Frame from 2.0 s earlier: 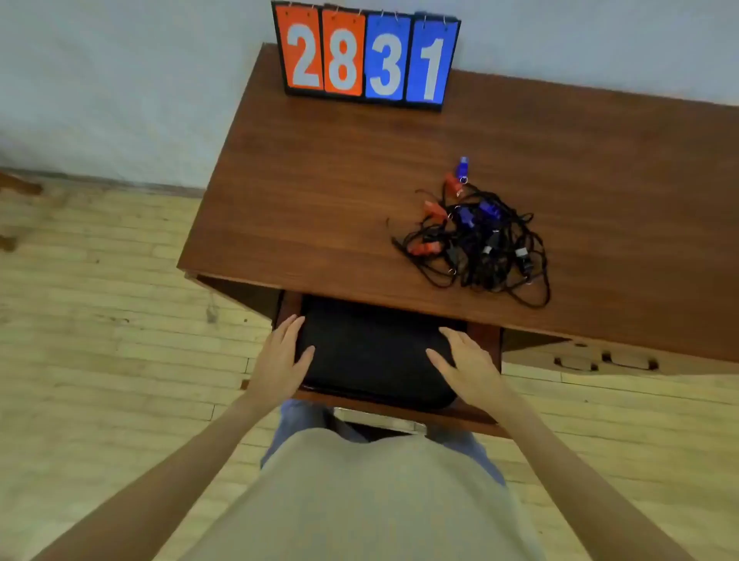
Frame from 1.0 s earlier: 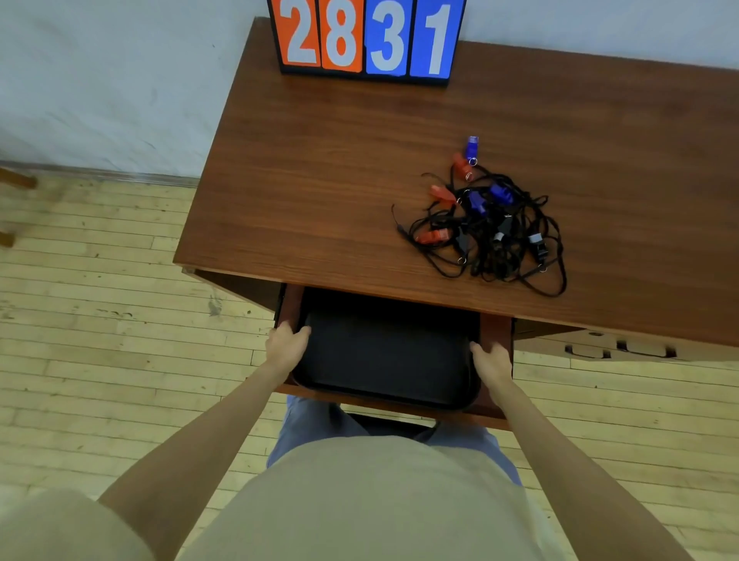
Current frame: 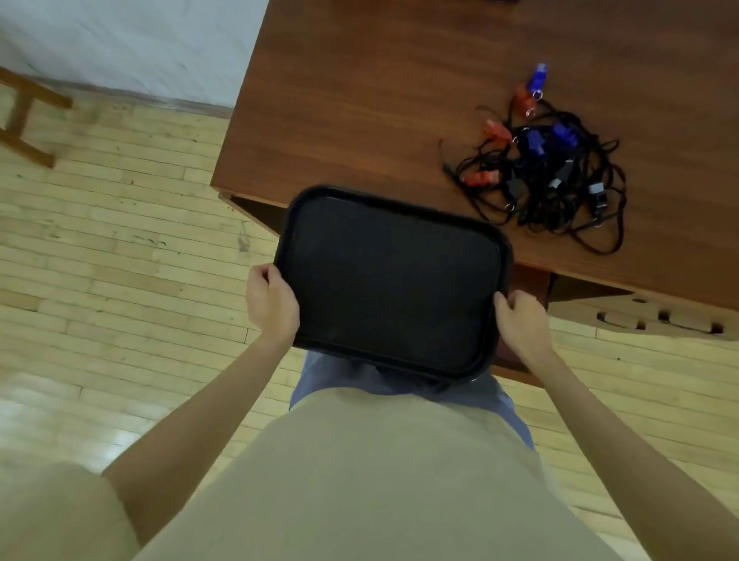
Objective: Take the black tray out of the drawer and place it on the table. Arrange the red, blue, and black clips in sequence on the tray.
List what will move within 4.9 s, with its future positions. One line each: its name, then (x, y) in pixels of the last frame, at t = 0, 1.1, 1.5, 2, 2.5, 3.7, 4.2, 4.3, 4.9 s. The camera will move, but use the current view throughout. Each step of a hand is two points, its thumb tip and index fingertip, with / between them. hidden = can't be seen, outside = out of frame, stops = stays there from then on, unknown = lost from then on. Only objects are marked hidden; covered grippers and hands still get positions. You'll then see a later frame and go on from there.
black plastic tray: (393, 283) (367, 117) (390, 117) (395, 135) (384, 141) stops
red whistle clip: (482, 178) (482, 178) (482, 178) (482, 178) (482, 178) (562, 148) (562, 137) (563, 131) (438, 118)
red whistle clip: (498, 131) (498, 131) (498, 131) (498, 131) (498, 131) (505, 138) (515, 132) (517, 117) (387, 127)
left hand: (269, 269)/(279, 270) (256, 106)/(259, 106) (284, 100)/(281, 97) (336, 93)/(323, 75) (430, 190)/(433, 173) (490, 142)/(510, 126) (512, 135)/(518, 120) (514, 121)/(522, 103) (379, 123)/(395, 118)
right hand: (499, 291)/(502, 315) (462, 141)/(469, 130) (486, 141)/(487, 135) (489, 138)/(499, 126) (536, 189)/(540, 174) (558, 153)/(575, 145) (559, 136)/(567, 122) (565, 129)/(574, 106) (434, 115)/(432, 104)

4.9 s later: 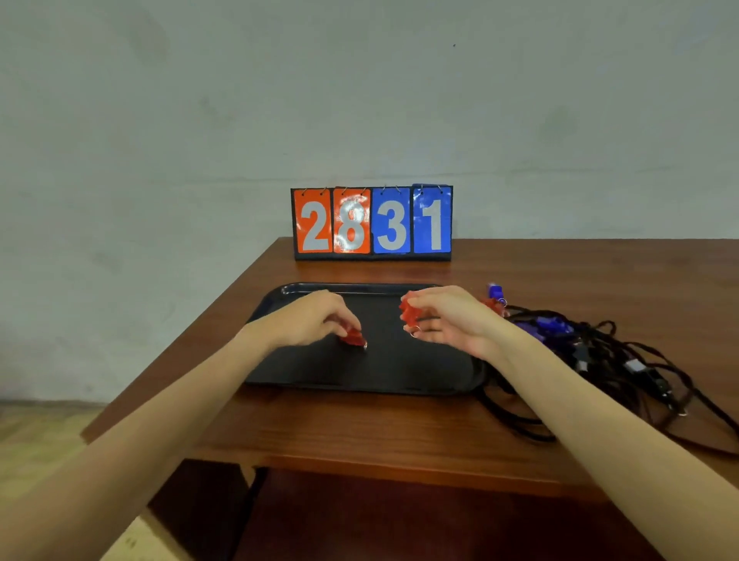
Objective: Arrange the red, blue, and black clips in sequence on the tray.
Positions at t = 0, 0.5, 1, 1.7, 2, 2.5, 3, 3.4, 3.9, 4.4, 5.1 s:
red whistle clip: (410, 310) (373, 318) (352, 310) (320, 309) (318, 307) (308, 304) (302, 301) (302, 299) stops
red whistle clip: (353, 337) (322, 335) (305, 322) (292, 306) (291, 306) (288, 301) stops
blue whistle clip: (495, 293) (495, 293) (495, 293) (495, 293) (495, 293) (495, 293) (495, 293) (495, 293) (495, 293) (495, 293) (524, 279)
left hand: (343, 331)/(361, 328) (306, 313)/(326, 296) (308, 322)/(316, 316) (285, 302)/(298, 291) (278, 304)/(296, 290) (278, 310)/(293, 283) (277, 310)/(293, 283) (277, 311)/(292, 283) (294, 300)/(300, 273) (438, 295)/(444, 284) (489, 308)/(495, 290)
right hand: (405, 302)/(399, 299) (361, 309)/(374, 299) (347, 307)/(351, 303) (316, 295)/(320, 303) (317, 295)/(319, 287) (313, 316)/(303, 291) (307, 313)/(297, 287) (305, 312)/(298, 286) (365, 307)/(364, 274) (498, 270)/(490, 260) (534, 271)/(524, 280)

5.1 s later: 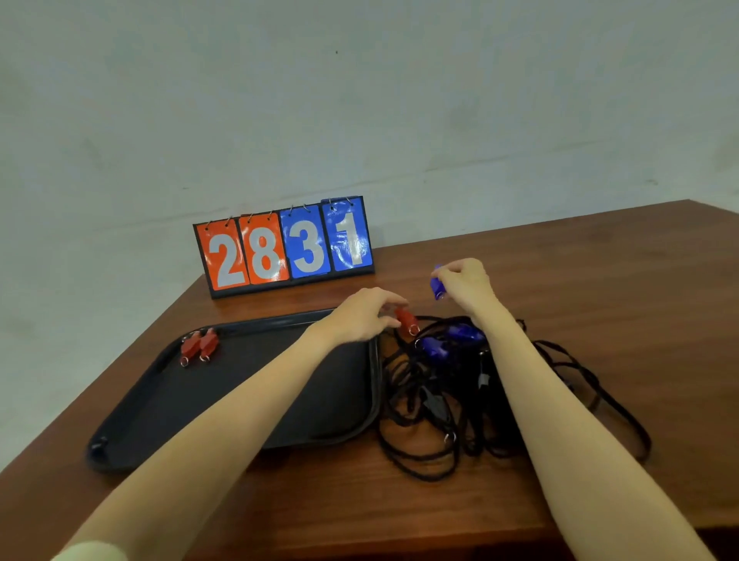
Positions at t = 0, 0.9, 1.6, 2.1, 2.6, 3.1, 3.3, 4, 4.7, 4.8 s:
red whistle clip: (406, 319) (295, 337) (245, 385) (230, 396) (236, 354) (221, 348) (217, 350) (220, 344) stops
blue whistle clip: (438, 285) (361, 299) (306, 347) (291, 344) (285, 342) (260, 338) (249, 338) (250, 344) (234, 339) (234, 339)
left hand: (399, 324)/(408, 302) (294, 327)/(305, 330) (247, 371)/(258, 357) (220, 401)/(242, 372) (218, 368)/(240, 342) (200, 356)/(224, 336) (193, 361)/(219, 338) stops
right hand: (442, 277)/(437, 287) (361, 302)/(359, 304) (297, 350)/(296, 337) (281, 349)/(283, 327) (275, 343)/(276, 329) (248, 336)/(250, 326) (236, 340)/(234, 333) (243, 345)/(240, 333) (224, 362)/(224, 331) (225, 362)/(224, 331)

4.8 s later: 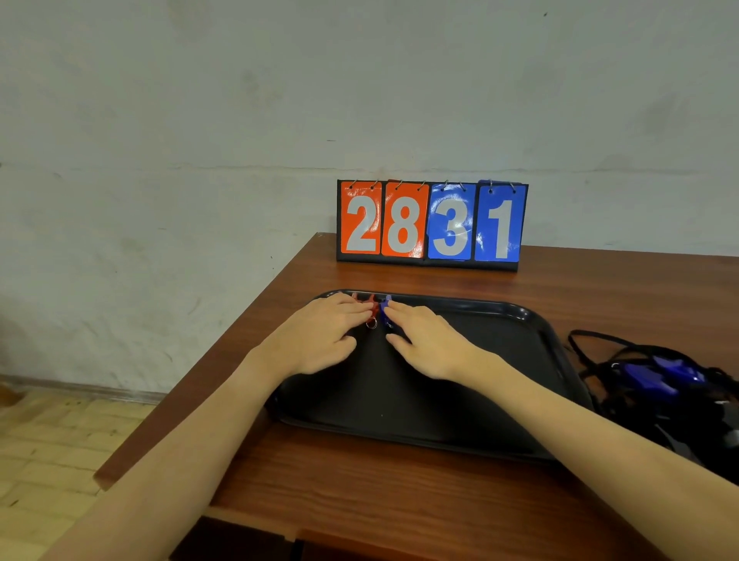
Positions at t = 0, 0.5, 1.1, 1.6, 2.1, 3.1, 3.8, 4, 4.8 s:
blue whistle clip: (648, 381) (648, 381) (648, 381) (649, 378) (644, 375) (420, 337) (423, 343) (422, 328) (406, 316)
blue whistle clip: (680, 371) (680, 371) (680, 371) (671, 372) (681, 346) (522, 312) (477, 327) (470, 322) (449, 308)
left hand: (357, 330)/(380, 303) (349, 306)/(360, 276) (533, 345)/(552, 312) (650, 370)/(659, 356) (656, 385)/(655, 366) (437, 340)/(412, 343) (414, 354)/(438, 329) (415, 337)/(435, 314) (394, 325)/(417, 304)
right hand: (385, 335)/(380, 300) (435, 314)/(435, 274) (655, 312)/(653, 311) (670, 357)/(671, 354) (698, 339)/(686, 334) (539, 305)/(522, 301) (487, 318)/(474, 313) (477, 314)/(473, 299) (449, 314)/(446, 291)

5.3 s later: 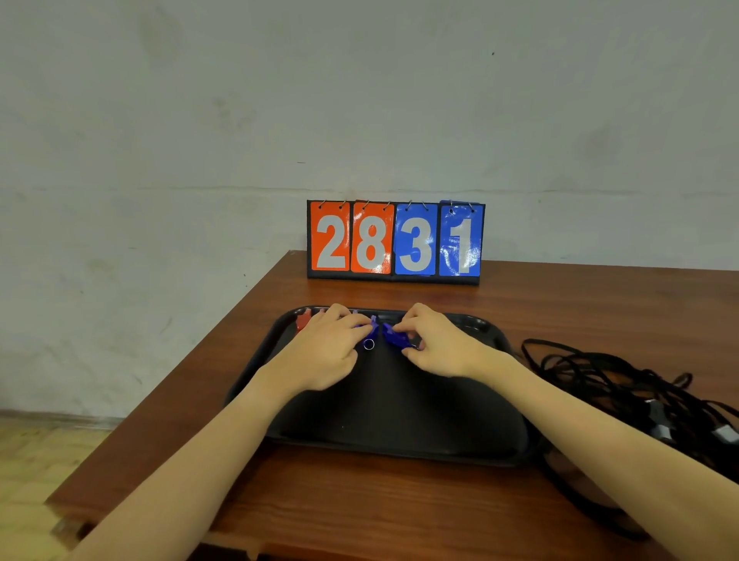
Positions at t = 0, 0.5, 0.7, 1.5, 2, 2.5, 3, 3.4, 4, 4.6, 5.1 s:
black whistle clip: hidden hidden hidden hidden hidden (625, 454) (618, 448) (623, 414) (443, 362) (425, 366) (421, 357)
black whistle clip with gray tip: (658, 421) (658, 421) (658, 421) (658, 421) (658, 421) (658, 421) (671, 420) (675, 369) (518, 315) (468, 308) (452, 326)
left hand: (358, 341)/(378, 317) (353, 347)/(376, 322) (353, 346)/(377, 321) (350, 327)/(366, 293) (463, 357)/(482, 324) (617, 437)/(628, 432) (630, 469)/(642, 435) (638, 436)/(646, 404) (444, 368)/(459, 353) (410, 344)/(441, 331) (402, 361)/(435, 340)
right hand: (401, 350)/(388, 325) (403, 346)/(387, 328) (392, 343)/(384, 326) (405, 334)/(401, 301) (608, 341)/(599, 308) (681, 414)/(640, 403) (668, 429)/(646, 408) (667, 370)/(657, 354) (516, 297)/(506, 297) (467, 290)/(461, 299) (450, 324)/(450, 312)

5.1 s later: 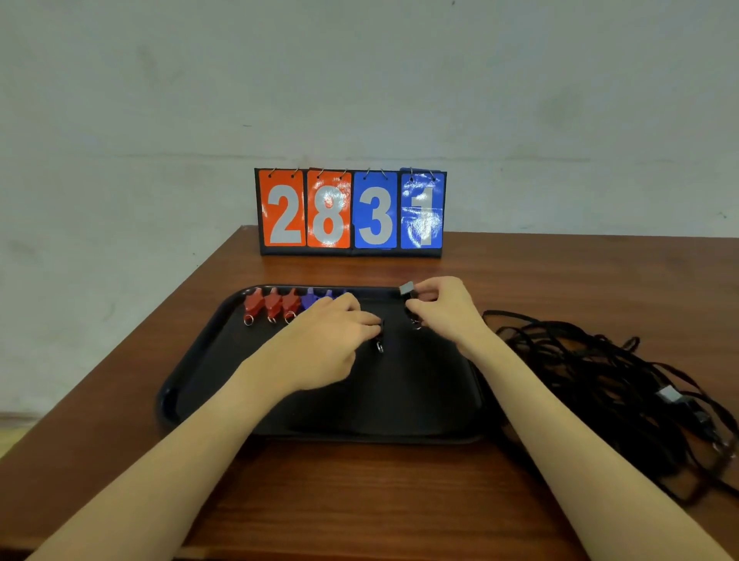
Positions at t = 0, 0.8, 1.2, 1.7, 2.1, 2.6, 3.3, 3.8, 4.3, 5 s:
black whistle clip: (379, 334) (369, 318) (364, 311) stops
black whistle clip with gray tip: (411, 301) (401, 315) (391, 311) (382, 306) stops
black whistle clip with gray tip: (685, 407) (685, 407) (685, 407) (685, 407) (685, 407) (679, 401) (672, 392) (546, 317) (411, 312) (409, 312)
left hand: (358, 340)/(393, 316) (351, 330)/(385, 299) (343, 335)/(376, 304) (340, 332)/(375, 302) (340, 326)/(372, 295) (391, 321)/(419, 294) (553, 383)/(581, 357) (547, 356)/(530, 335) (412, 329)/(410, 338) (391, 327)/(388, 330)
right hand: (409, 299)/(410, 286) (413, 324)/(390, 312) (402, 331)/(387, 314) (386, 327)/(377, 303) (388, 324)/(378, 295) (511, 277)/(500, 249) (664, 400)/(655, 380) (549, 297)/(553, 291) (414, 297)/(418, 295) (404, 295)/(408, 298)

